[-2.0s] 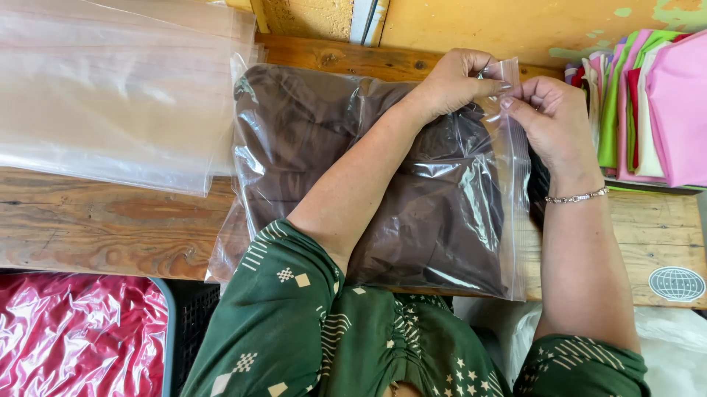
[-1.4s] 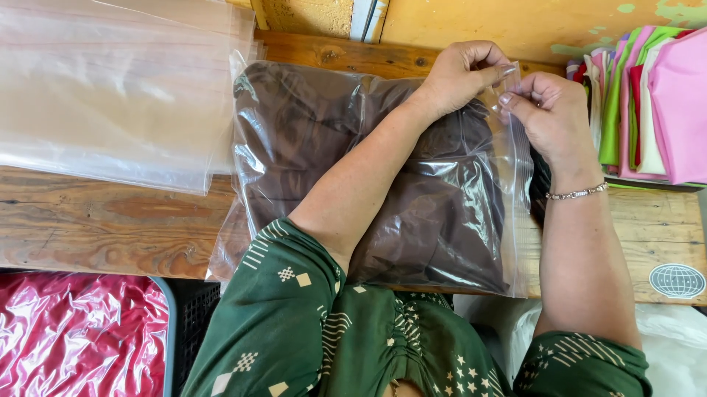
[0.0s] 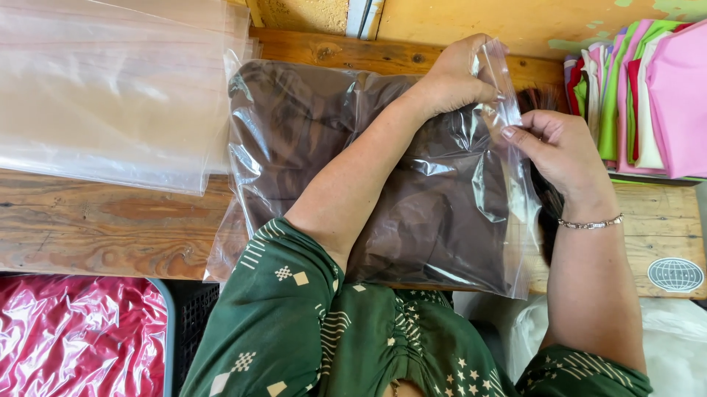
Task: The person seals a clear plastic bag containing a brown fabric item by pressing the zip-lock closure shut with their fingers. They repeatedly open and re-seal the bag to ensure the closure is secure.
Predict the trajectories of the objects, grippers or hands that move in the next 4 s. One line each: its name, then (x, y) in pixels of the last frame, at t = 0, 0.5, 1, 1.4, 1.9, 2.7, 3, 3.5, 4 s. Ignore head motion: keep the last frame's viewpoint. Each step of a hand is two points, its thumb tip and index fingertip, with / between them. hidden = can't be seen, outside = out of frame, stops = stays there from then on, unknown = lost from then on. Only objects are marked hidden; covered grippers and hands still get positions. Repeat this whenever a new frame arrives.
clear zip bag with brown fabric item: (372, 176) (373, 176) (371, 176) (368, 174) (368, 172) (361, 162) stops
left hand: (498, 99)/(505, 56) (498, 93)/(507, 37) (497, 93)/(503, 42) (491, 87)/(499, 40) (500, 71)/(516, 70) (507, 204)/(521, 164) (492, 207)/(504, 163) (492, 205)/(494, 169) (486, 206)/(487, 169)
right hand: (505, 133)/(499, 134) (509, 145)/(508, 151) (504, 161)/(509, 177) (505, 190)/(507, 200) (504, 232)/(515, 241) (479, 249)/(480, 240) (492, 261)/(486, 261) (485, 274)/(486, 262) (490, 278)/(491, 280)

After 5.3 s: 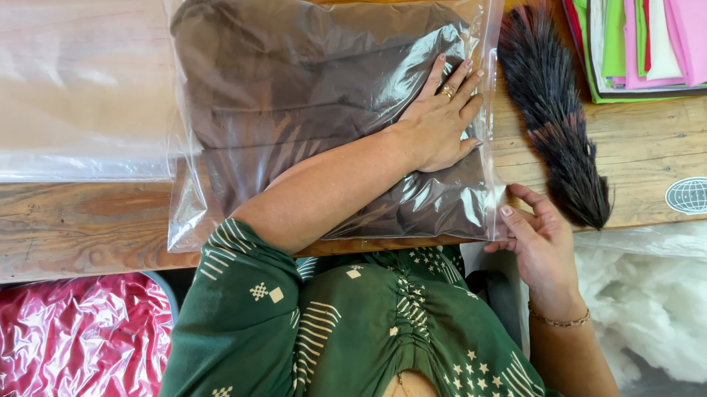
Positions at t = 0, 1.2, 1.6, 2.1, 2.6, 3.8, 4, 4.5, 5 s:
clear zip bag with brown fabric item: (331, 119) (328, 111) (327, 112) (328, 111) (331, 116) (340, 149) stops
left hand: (482, 141)/(485, 94) (486, 126)/(488, 75) (486, 126)/(487, 75) (491, 128)/(490, 77) (489, 116)/(485, 93) (474, 171)/(464, 155) (489, 93)/(500, 100) (469, 77)/(484, 72) (510, 94)/(478, 90)
right hand: (506, 208)/(509, 187) (489, 213)/(495, 191) (487, 205)/(490, 203) (498, 170)/(491, 165) (482, 169)/(484, 165) (493, 191)/(493, 183) (494, 195)/(491, 181) (493, 193)/(493, 193) (498, 185)/(501, 176)

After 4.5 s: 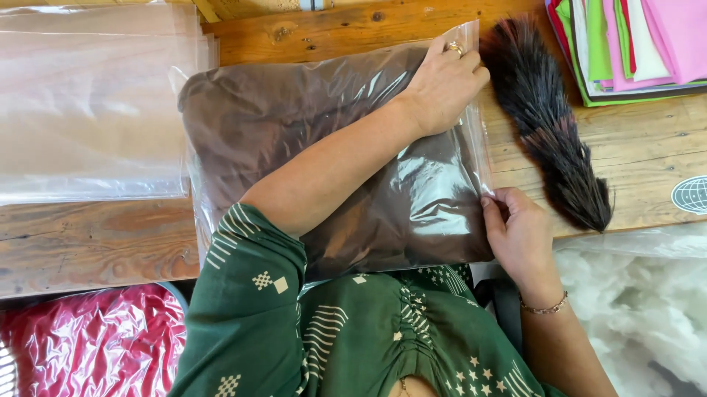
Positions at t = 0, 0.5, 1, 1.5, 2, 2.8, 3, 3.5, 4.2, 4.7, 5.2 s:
left hand: (458, 92)/(473, 86) (495, 106)/(466, 103) (470, 114)/(458, 75) (471, 102)/(460, 67) (479, 117)/(471, 68) (446, 143)/(438, 87) stops
right hand: (487, 201)/(489, 201) (493, 193)/(496, 185) (495, 187)/(513, 165) (393, 220)/(426, 164) (394, 216)/(429, 163) (490, 117)/(493, 103) (457, 85)/(475, 87) (463, 81)/(467, 76) (466, 68)/(471, 63) (462, 67)/(473, 52) (454, 61)/(458, 58)

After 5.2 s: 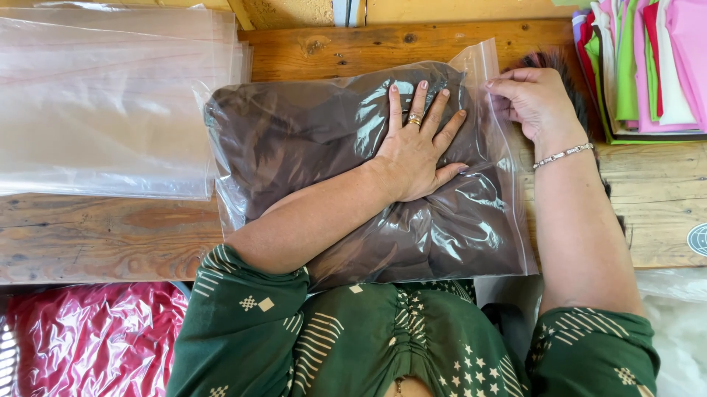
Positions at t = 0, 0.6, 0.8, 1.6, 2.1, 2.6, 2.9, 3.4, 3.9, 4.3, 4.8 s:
right hand: (483, 86)/(487, 84) (485, 94)/(489, 88) (484, 94)/(487, 88) (489, 114)/(491, 112) (494, 124)/(495, 127) (494, 138)/(492, 140) (493, 135)/(496, 144) (495, 145)/(496, 151) (498, 147)/(499, 152) (491, 129)/(492, 139) (496, 149)/(500, 159)

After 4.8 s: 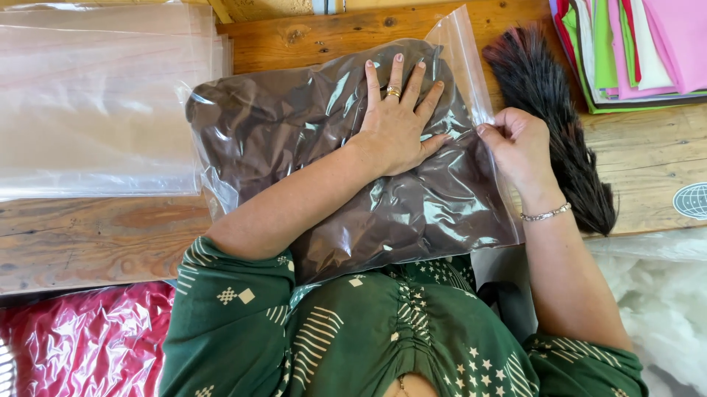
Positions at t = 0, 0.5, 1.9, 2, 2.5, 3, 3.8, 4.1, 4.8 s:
clear zip bag with brown fabric item: (349, 162) (343, 158) (343, 153) (338, 150) (333, 146) (332, 146) (324, 150) (327, 150) (328, 157)
left hand: (451, 137)/(441, 83) (464, 130)/(478, 139) (457, 112)/(448, 115) (452, 106)/(446, 108) (436, 94)/(436, 97) (442, 100)/(439, 101) (438, 104)/(440, 99) (445, 110)/(460, 82) (447, 116)/(456, 88)
right hand: (481, 128)/(486, 137) (484, 135)/(485, 137) (479, 145)/(492, 161) (485, 153)/(500, 173) (507, 184)/(512, 198) (511, 198)/(516, 218) (428, 178)/(452, 133) (436, 185)/(462, 145) (435, 154)/(449, 122)

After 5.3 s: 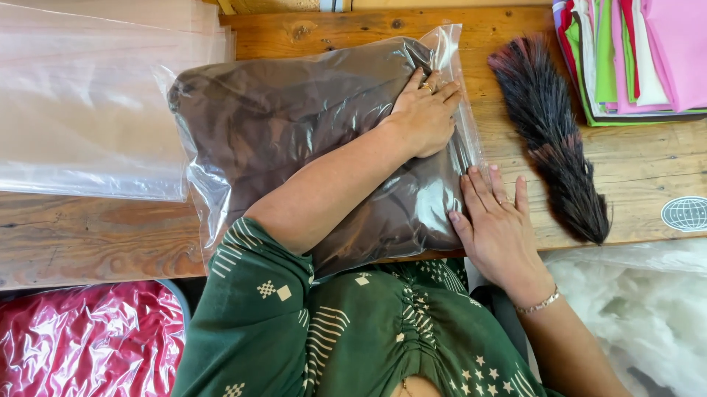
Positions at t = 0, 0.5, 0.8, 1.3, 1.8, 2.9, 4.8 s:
clear zip bag with brown fabric item: (329, 157) (334, 155) (335, 153) (335, 152) (336, 153) (375, 170) (414, 119)
left hand: (456, 118)/(462, 88) (460, 118)/(466, 90) (463, 117)/(464, 91) (461, 116)/(463, 92) (464, 105)/(466, 84) (384, 248)/(432, 182) unknown
right hand: (454, 214)/(465, 178) (512, 247)/(506, 226) (501, 215)/(502, 213) (502, 208)/(499, 212) (506, 222)/(501, 226) (520, 217)/(516, 218) (468, 112)/(516, 70)

